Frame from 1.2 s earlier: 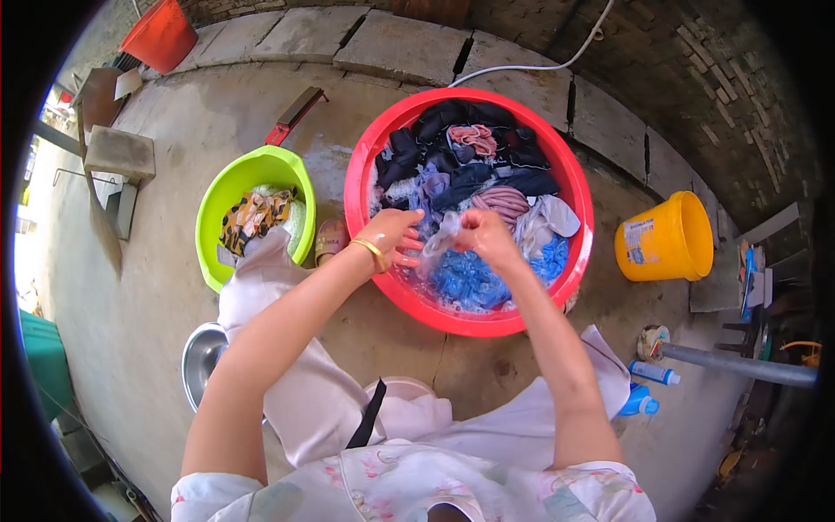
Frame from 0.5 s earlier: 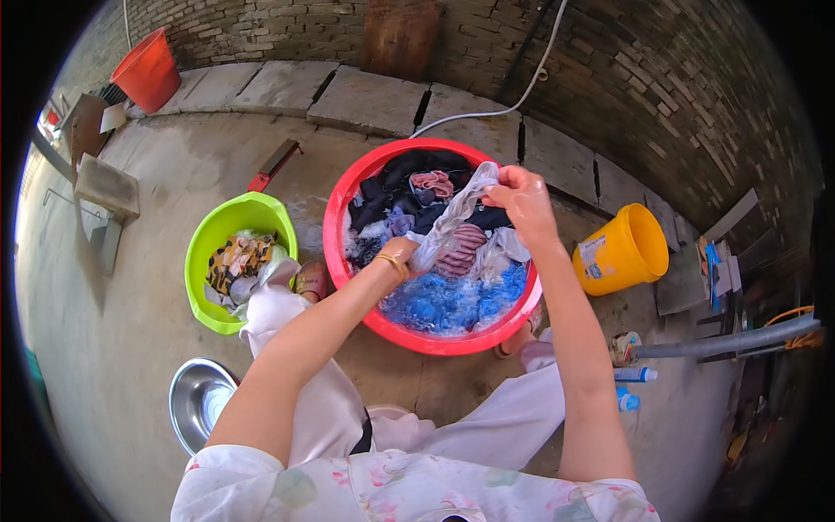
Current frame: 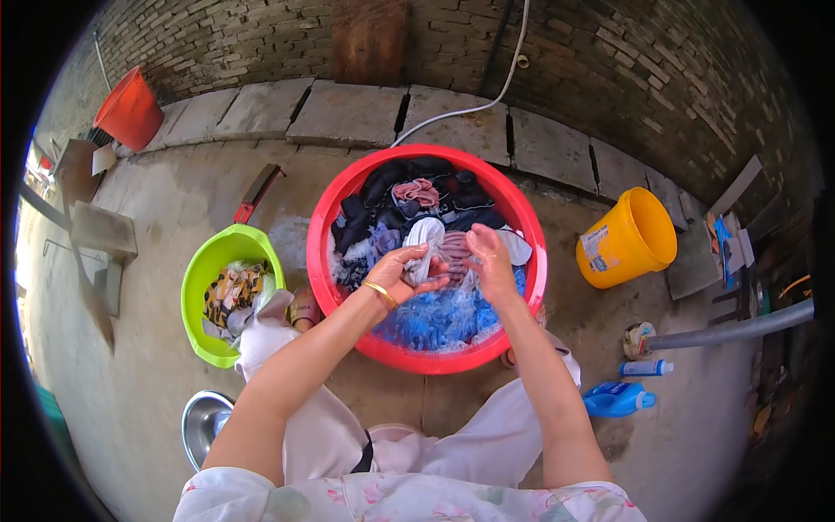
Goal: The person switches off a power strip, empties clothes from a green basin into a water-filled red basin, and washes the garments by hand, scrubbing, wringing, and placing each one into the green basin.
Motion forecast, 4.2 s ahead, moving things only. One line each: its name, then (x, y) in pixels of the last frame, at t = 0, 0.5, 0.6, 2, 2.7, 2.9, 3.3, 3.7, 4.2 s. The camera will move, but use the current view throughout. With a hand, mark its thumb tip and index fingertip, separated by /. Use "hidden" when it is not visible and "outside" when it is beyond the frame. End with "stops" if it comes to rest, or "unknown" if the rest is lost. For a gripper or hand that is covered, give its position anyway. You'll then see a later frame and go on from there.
small pale grey-white cloth: (421, 249) (447, 267) (447, 265) hidden (254, 311) stops
bright blue garment: (441, 318) (441, 318) (441, 318) (459, 311) (435, 314) (447, 309) (431, 290) (399, 290) (404, 294)
left hand: (425, 248)/(437, 248) (465, 264)/(467, 274) (470, 273)/(467, 280) (340, 273)/(338, 236) (404, 301)/(393, 291) (402, 289)/(404, 303) (391, 267)/(403, 277) (359, 269)/(350, 252) (372, 291)/(372, 291)
right hand: (468, 240)/(464, 234) (455, 221)/(452, 228) (449, 223)/(449, 231) (449, 322)/(455, 316) (443, 319)/(454, 315) (409, 310)/(413, 306) (376, 290)/(387, 297) (427, 318)/(440, 313) (464, 336)/(463, 330)

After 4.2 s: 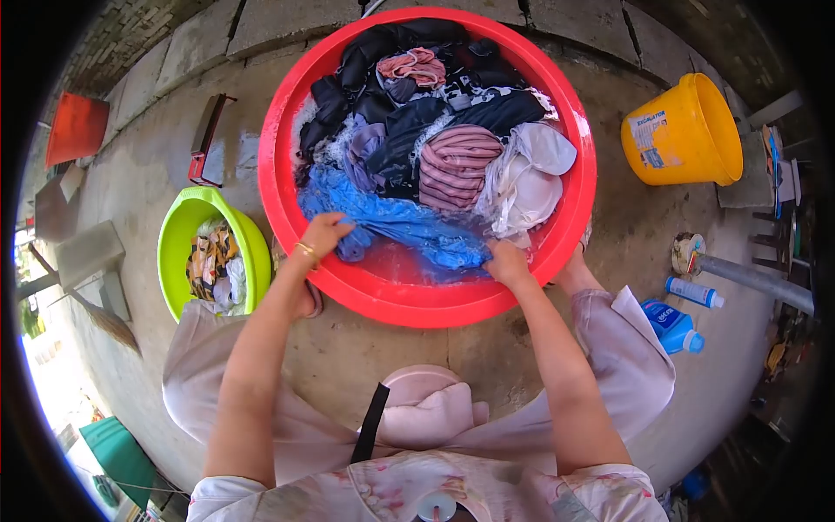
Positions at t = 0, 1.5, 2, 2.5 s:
bright blue garment: (398, 226) (386, 231) (394, 235) (417, 254)
left hand: (355, 228)/(357, 225) (371, 303)/(395, 302) (331, 261)/(341, 259) (396, 306)/(402, 292)
right hand: (490, 265)/(488, 254) (459, 250)/(456, 241) (493, 250)/(493, 249) (574, 235)/(578, 231)

